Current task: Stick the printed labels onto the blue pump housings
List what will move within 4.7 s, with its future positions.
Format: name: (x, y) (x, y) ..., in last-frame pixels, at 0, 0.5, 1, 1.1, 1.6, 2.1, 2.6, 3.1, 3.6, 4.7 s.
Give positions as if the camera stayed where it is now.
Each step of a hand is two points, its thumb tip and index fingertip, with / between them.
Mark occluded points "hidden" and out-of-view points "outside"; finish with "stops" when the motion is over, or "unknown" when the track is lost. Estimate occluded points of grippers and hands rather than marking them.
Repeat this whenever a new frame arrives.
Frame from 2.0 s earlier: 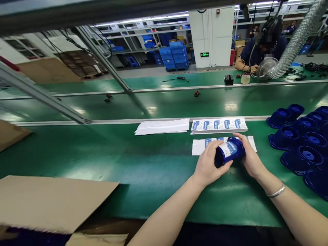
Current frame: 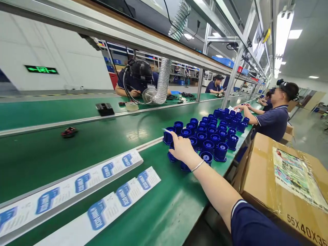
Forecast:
blue pump housing: (174, 152) (164, 141) outside outside outside outside outside (68, 245) (77, 240) (80, 239)
blue and white printed label: (168, 131) (163, 116) outside (87, 202) (108, 203) (118, 204) (108, 217) (106, 221) stops
right hand: (170, 150)/(172, 132) (158, 146)/(167, 123) outside/(73, 222) (97, 203)/(110, 193) (105, 207)/(114, 190) (101, 220)/(114, 210) (94, 233)/(110, 220) (87, 241)/(103, 224) (90, 241)/(106, 219) (89, 240)/(105, 219)

